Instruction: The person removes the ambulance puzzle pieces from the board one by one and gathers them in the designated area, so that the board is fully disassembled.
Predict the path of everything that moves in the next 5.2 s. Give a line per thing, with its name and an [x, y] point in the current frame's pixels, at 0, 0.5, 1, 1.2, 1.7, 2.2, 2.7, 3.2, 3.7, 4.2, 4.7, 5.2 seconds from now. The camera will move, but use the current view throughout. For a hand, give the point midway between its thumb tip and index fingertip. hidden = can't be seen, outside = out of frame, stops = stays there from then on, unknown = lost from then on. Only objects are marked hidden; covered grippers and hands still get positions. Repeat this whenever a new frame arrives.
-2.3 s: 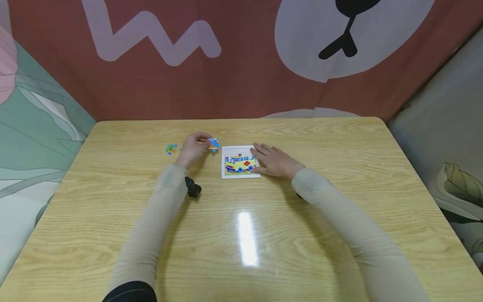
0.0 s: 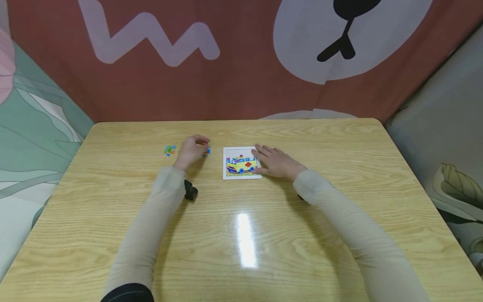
ambulance windshield puzzle piece: [231, 161] [231, 161] [231, 161] [232, 158] [232, 159] [232, 158] [232, 158] [233, 157] [231, 154] [206, 156] [180, 160] [170, 160]
left hand: [210, 143] [232, 154] [236, 161] [236, 161] [236, 161] [236, 161] [237, 161] [236, 156] [229, 151] [203, 155] [176, 157] [168, 157]

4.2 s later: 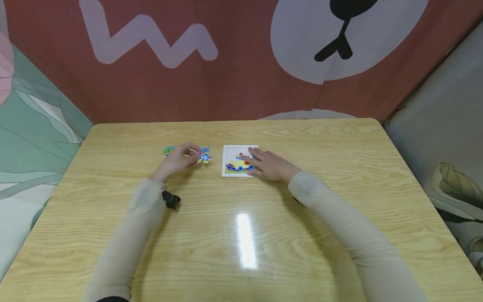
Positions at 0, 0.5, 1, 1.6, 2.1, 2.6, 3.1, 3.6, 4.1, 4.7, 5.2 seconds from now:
ambulance windshield puzzle piece: [205, 157] [178, 160] [169, 161] stops
left hand: [202, 155] [175, 158] [167, 158] [163, 159] [165, 160] [166, 160] [165, 161] [174, 152] [210, 154] [240, 158] [243, 159]

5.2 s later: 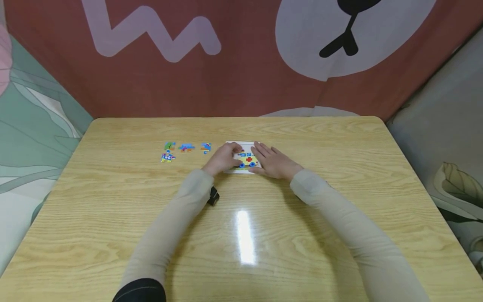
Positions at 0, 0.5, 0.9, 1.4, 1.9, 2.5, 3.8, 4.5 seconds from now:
yellow ambulance center puzzle piece: [243, 156] [243, 155] [242, 155] [243, 155] [242, 155] [244, 156] [200, 157] [184, 158]
left hand: [245, 156] [245, 155] [245, 155] [245, 155] [245, 155] [246, 150] [201, 150] [183, 152]

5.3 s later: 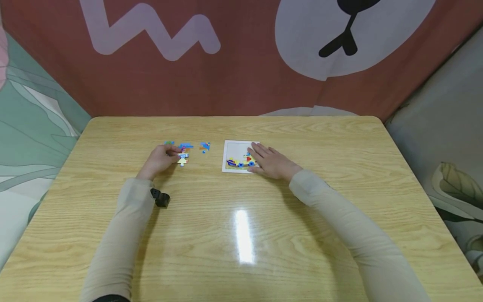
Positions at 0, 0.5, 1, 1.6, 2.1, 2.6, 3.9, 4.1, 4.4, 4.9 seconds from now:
left hand: [182, 155] [183, 155] [182, 155] [202, 149] [230, 153] [244, 155] [250, 157] stops

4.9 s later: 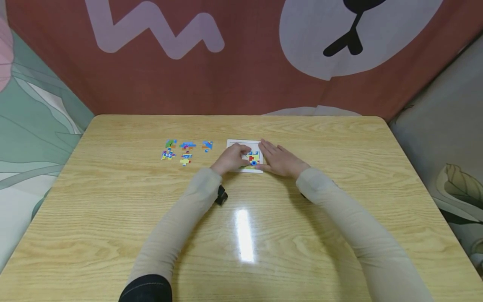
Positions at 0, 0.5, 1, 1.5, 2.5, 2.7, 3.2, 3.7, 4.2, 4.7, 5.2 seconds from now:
red cross puzzle piece: [254, 157] [253, 156] [253, 156] [253, 155] [253, 156] [253, 155] [246, 154] [234, 154] [220, 154] [210, 154] [206, 156]
left hand: [253, 157] [253, 157] [254, 156] [253, 155] [253, 153] [253, 153] [245, 149] [232, 150] [217, 149] [208, 150] [204, 152]

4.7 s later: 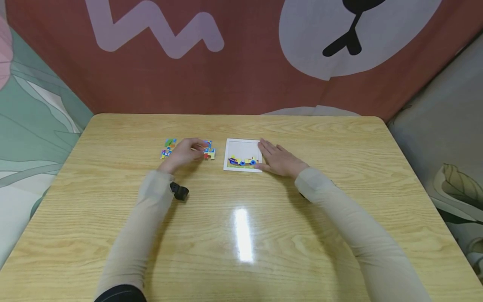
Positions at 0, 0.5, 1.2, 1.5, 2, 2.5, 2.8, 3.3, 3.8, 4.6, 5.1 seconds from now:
left hand: [207, 150] [204, 152] [200, 153] [200, 154] [200, 153] [214, 151] [226, 155] [233, 161] stops

